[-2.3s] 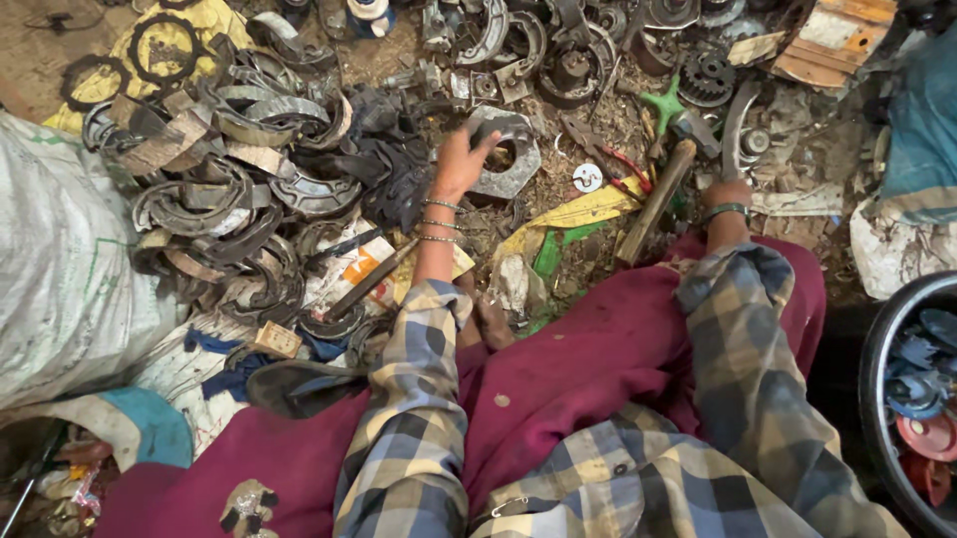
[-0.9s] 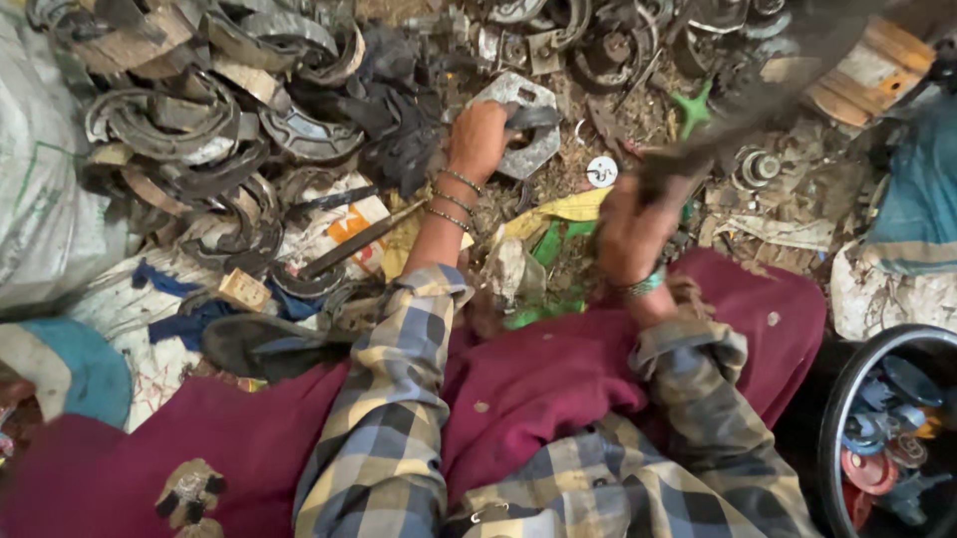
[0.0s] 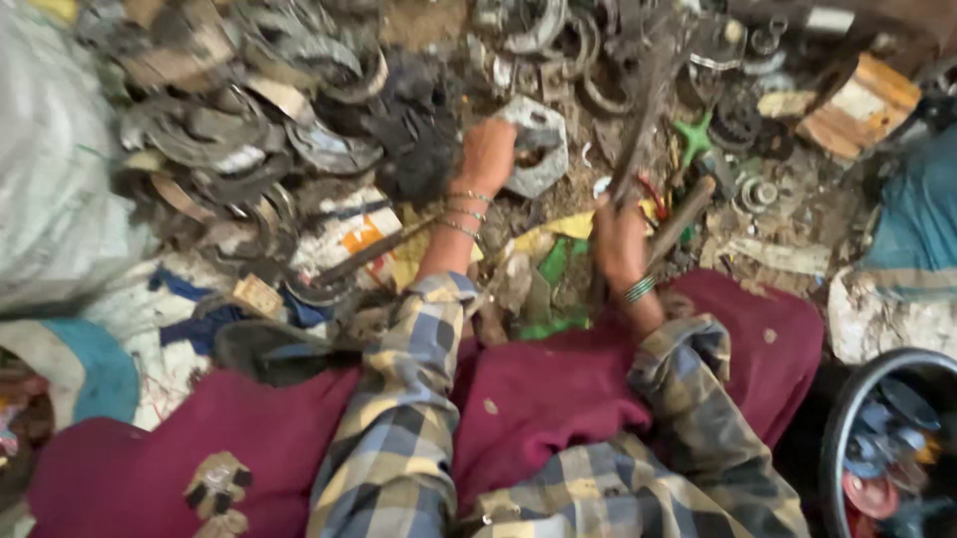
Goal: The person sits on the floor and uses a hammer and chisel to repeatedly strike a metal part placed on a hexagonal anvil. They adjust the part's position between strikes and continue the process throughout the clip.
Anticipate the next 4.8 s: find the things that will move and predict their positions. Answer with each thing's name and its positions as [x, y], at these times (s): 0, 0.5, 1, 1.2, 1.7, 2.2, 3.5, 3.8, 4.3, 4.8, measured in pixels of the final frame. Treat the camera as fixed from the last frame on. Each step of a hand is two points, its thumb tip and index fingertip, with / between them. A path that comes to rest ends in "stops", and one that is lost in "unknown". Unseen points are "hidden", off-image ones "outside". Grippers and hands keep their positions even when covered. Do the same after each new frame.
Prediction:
long curved metal blade: [640, 127] [608, 170] [577, 166] [609, 145] [574, 216] [568, 176] [559, 181] stops
left hand: [514, 131]/[512, 132] [518, 142]/[511, 136] [525, 145]/[517, 143] [517, 137]/[511, 137] [662, 169]/[683, 36] [583, 180]/[583, 120] [528, 161]/[535, 114] stops
right hand: [603, 197]/[609, 201] [579, 199]/[592, 213] [566, 211]/[576, 210] [570, 207]/[583, 217] [554, 219]/[564, 216] [536, 220]/[562, 221] [542, 228]/[569, 224] stops

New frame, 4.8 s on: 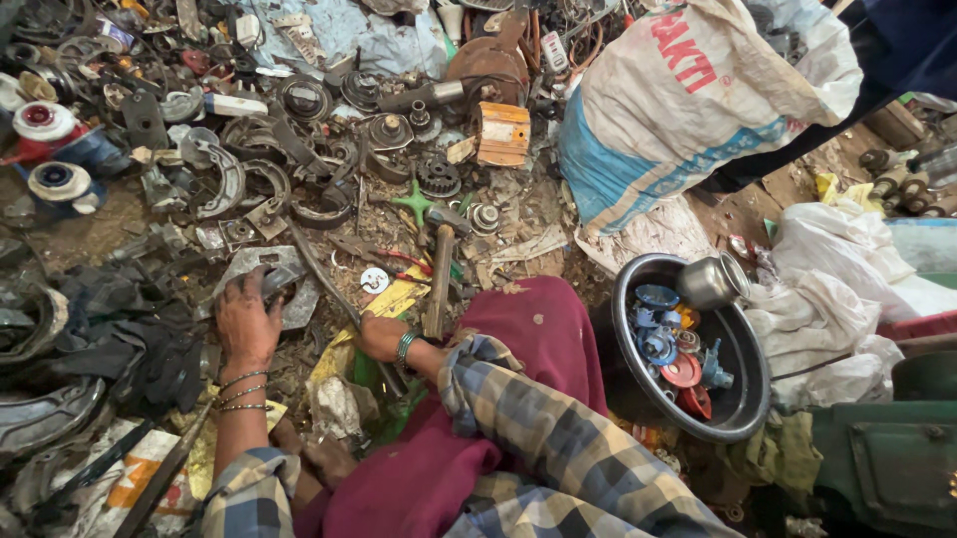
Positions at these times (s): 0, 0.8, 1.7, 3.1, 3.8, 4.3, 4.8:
long curved metal blade: [332, 291] [342, 283] [396, 211] [348, 225] [346, 235] [379, 220] [352, 222]
left hand: [285, 294]/[263, 255] [268, 261]/[252, 253] [271, 261]/[240, 240] [258, 272]/[228, 254] [267, 273]/[253, 280] [295, 272]/[281, 275] [292, 264]/[266, 253]
right hand: [340, 335]/[366, 319] [336, 316]/[357, 314] [372, 291]/[373, 277] [358, 297]/[372, 286] [357, 303]/[370, 292] [372, 291]/[371, 287] [366, 297]/[375, 281]

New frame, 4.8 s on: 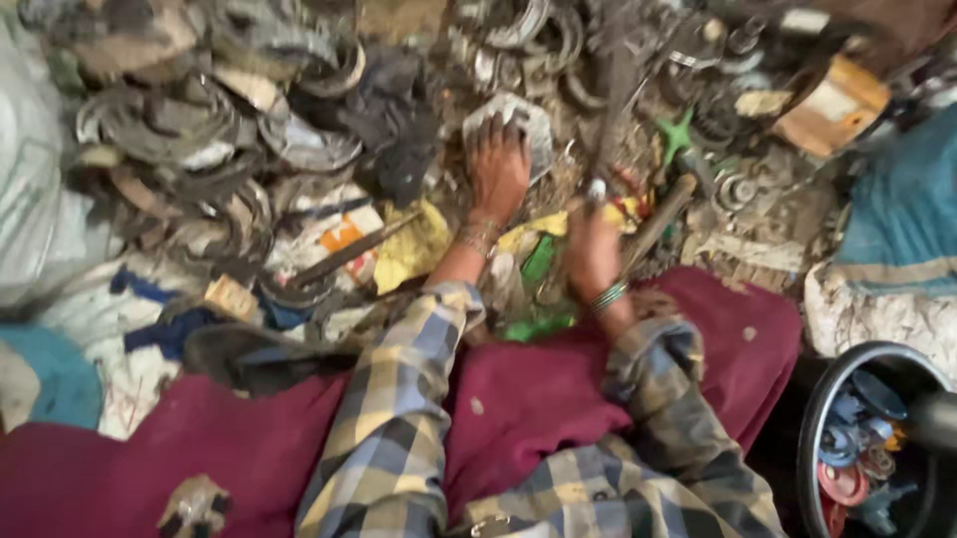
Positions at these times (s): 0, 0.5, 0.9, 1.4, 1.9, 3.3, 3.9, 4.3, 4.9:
long curved metal blade: [610, 127] [598, 121] [556, 164] [571, 164] [611, 159] [686, 144] [657, 133] [636, 148] [586, 171]
small dark metal part: [505, 131] [508, 134] [506, 139] [505, 139] [505, 137] [486, 136] [488, 133] [495, 143] [488, 138]
left hand: [531, 136]/[515, 113] [533, 137]/[517, 109] [531, 140]/[514, 112] [533, 142]/[515, 114] [533, 142]/[514, 113] [519, 139]/[497, 110] [512, 136]/[493, 112] [506, 133]/[494, 137] [504, 128]/[493, 140]
right hand: [575, 206]/[590, 195] [570, 202]/[584, 199] [553, 216]/[568, 208] [579, 209]/[590, 200] [586, 209]/[592, 204] [612, 200]/[621, 185] [604, 190]/[613, 181] [580, 198]/[578, 206] [548, 210]/[549, 218]

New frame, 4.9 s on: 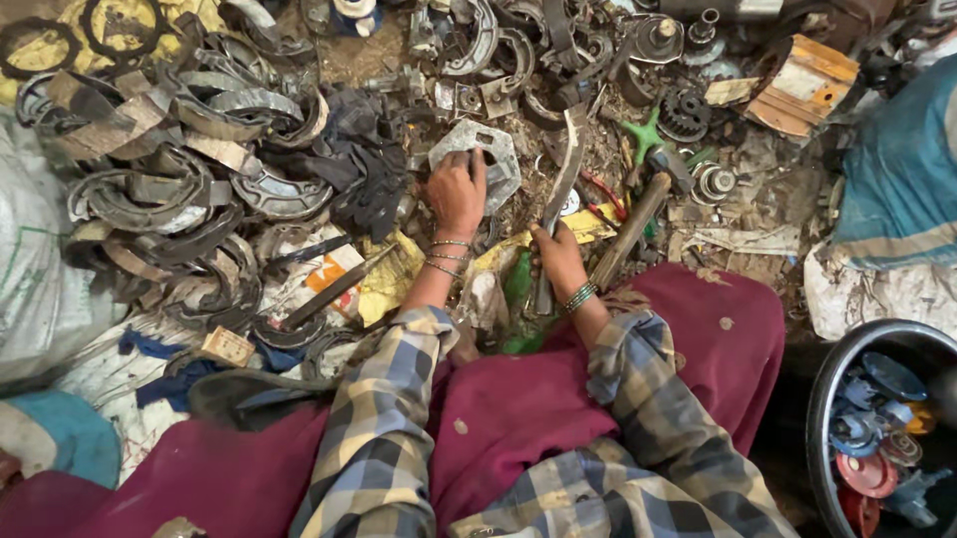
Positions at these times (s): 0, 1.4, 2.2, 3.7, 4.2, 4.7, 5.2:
long curved metal blade: [565, 179] [531, 171] [662, 174] [561, 159] [546, 163] [536, 179] [530, 189]
left hand: [477, 150]/[470, 162] [480, 134]/[463, 108] [477, 142]/[460, 120] stops
right hand: [532, 223]/[535, 230] [527, 228]/[548, 206] [565, 221]/[576, 209] [554, 218]/[566, 207] [547, 219]/[565, 208] [548, 224]/[562, 214] [545, 228]/[558, 217]

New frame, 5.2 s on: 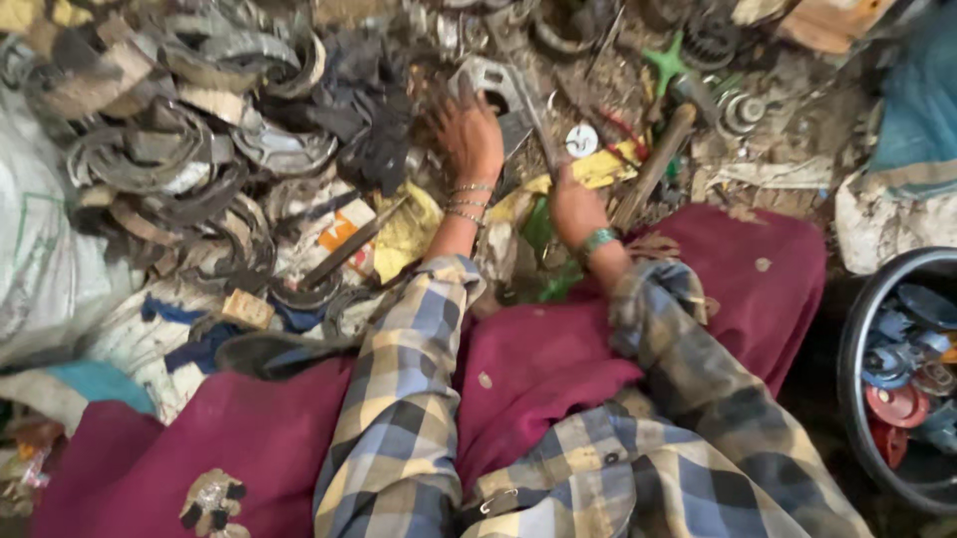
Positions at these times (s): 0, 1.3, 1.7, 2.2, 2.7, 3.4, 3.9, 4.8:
long curved metal blade: [543, 134] [691, 98] [620, 97] [576, 102] [597, 128] [583, 145] [590, 136] [606, 142]
small dark metal part: [459, 108] [455, 106] [453, 108] [451, 103] [487, 112] [468, 77] [460, 75] [438, 46]
left hand: [480, 88]/[458, 62] [474, 88]/[451, 65] [473, 87]/[450, 62] [469, 82]/[449, 64] [533, 111]/[499, 103] [512, 70]/[489, 48] [508, 58]/[489, 52] [452, 13]/[454, 66]
right hand: [559, 176]/[573, 164] [597, 156]/[620, 136] [584, 157]/[600, 138] [549, 167]/[566, 157] [551, 180]/[552, 181] [534, 166]/[541, 170] [561, 143]/[542, 159] [615, 135]/[582, 136]

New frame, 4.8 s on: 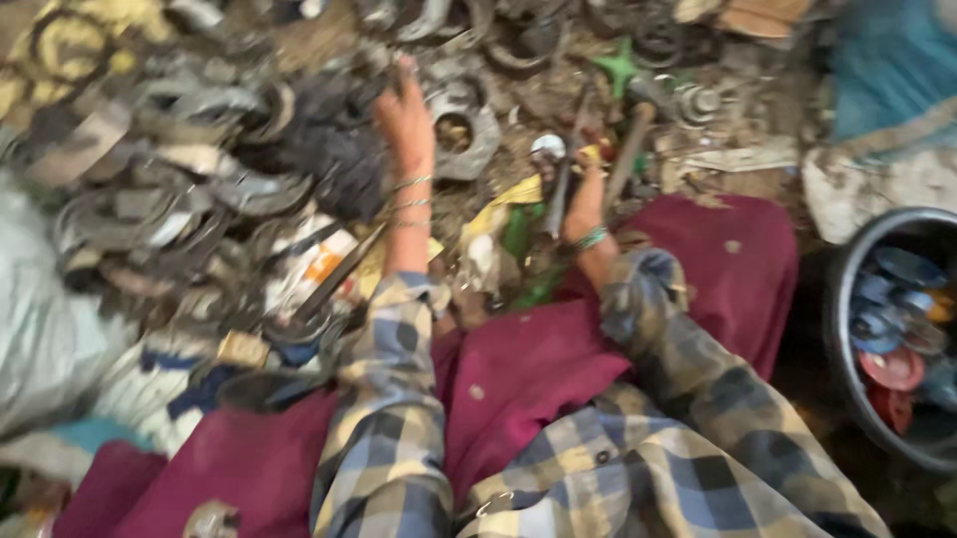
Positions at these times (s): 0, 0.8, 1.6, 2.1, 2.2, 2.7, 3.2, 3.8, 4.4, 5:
long curved metal blade: [573, 149] [546, 83] [502, 127] [518, 120] [542, 123] [536, 116] [546, 137] [519, 125] [564, 97] [556, 99]
small dark metal part: [399, 81] [477, 117] [475, 127] [483, 126] [485, 118] [493, 116] [475, 118] stops
left hand: [407, 49]/[418, 97] [470, 88]/[464, 124] [457, 98]/[455, 136] [466, 91]/[460, 130] [464, 88]/[459, 128] [468, 87]/[462, 125] [454, 86]/[453, 126] [470, 89]/[461, 126] [472, 89]/[464, 128] [463, 92]/[458, 131]
right hand: [580, 141]/[549, 147] [536, 183]/[553, 149] [524, 201]/[538, 185] [536, 198]/[553, 181] [539, 193]/[556, 174] [542, 193]/[555, 175] [542, 202]/[561, 183] [533, 205]/[547, 189] [555, 189]/[572, 169] [554, 190]/[573, 165]

